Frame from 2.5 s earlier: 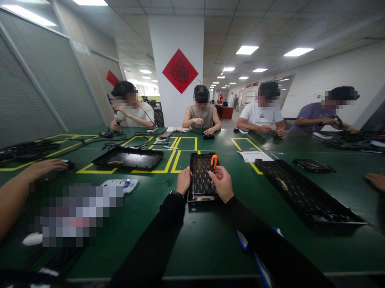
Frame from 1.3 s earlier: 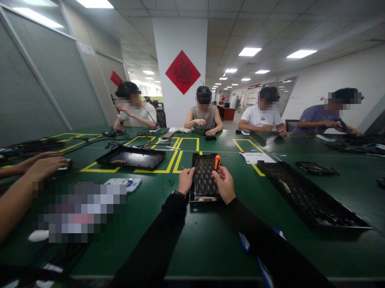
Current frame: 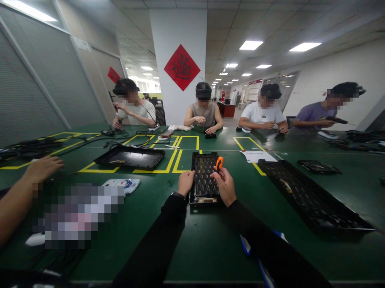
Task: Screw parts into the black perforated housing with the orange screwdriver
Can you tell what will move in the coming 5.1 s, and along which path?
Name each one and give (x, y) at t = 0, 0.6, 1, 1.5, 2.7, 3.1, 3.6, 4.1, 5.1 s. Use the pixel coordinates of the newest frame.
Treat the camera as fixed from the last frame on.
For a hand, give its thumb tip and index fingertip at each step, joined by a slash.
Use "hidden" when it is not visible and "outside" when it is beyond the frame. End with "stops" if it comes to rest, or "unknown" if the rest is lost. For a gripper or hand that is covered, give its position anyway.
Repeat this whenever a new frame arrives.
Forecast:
right hand: (216, 174)/(214, 169) (214, 175)/(217, 166) (216, 174)/(217, 166) (215, 174)/(218, 168) (216, 174)/(220, 166) (219, 174)/(224, 165) (218, 174)/(224, 165) (219, 173)/(225, 165) (221, 172)/(227, 167)

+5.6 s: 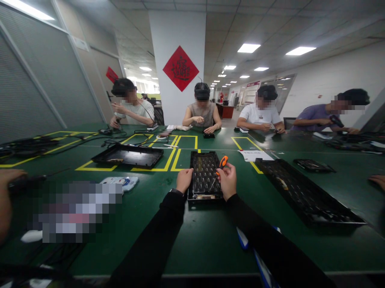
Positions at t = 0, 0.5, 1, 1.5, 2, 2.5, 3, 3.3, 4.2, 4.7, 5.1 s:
right hand: (220, 169)/(225, 164) (218, 169)/(223, 163) (214, 170)/(218, 163) (217, 169)/(219, 161) (213, 171)/(217, 163) (213, 171)/(214, 164) (216, 170)/(216, 163) (213, 171)/(215, 163) (213, 171)/(214, 164) (213, 170)/(215, 163) (214, 171)/(217, 161)

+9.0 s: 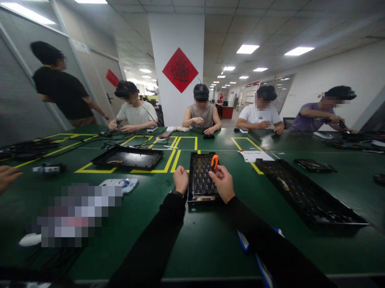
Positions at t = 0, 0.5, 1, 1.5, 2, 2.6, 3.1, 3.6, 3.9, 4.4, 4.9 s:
left hand: (184, 173)/(183, 175) (183, 174)/(185, 165) (185, 172)/(185, 166) (186, 168)/(187, 166) (186, 167)/(188, 167) (189, 170)/(191, 170) stops
right hand: (212, 173)/(213, 167) (213, 172)/(215, 164) (214, 172)/(214, 165) (212, 173)/(213, 168) (213, 172)/(214, 165) (214, 172)/(216, 164) (217, 170)/(221, 162) stops

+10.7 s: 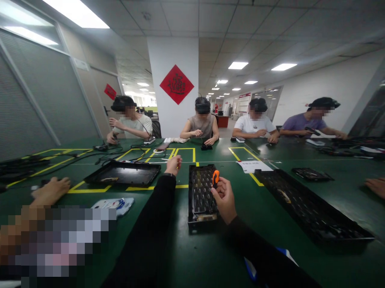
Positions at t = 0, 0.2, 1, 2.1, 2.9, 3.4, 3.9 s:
left hand: (182, 156)/(183, 157) (187, 144)/(187, 145) (186, 193)/(187, 193) (187, 193)/(193, 185) (186, 193)/(193, 182) (186, 193)/(192, 181) (191, 186)/(191, 180)
right hand: (214, 189)/(219, 179) (214, 189)/(219, 179) (213, 189)/(218, 179) (211, 190)/(214, 180) (212, 190)/(211, 182) (211, 191)/(212, 183) (212, 189)/(214, 179)

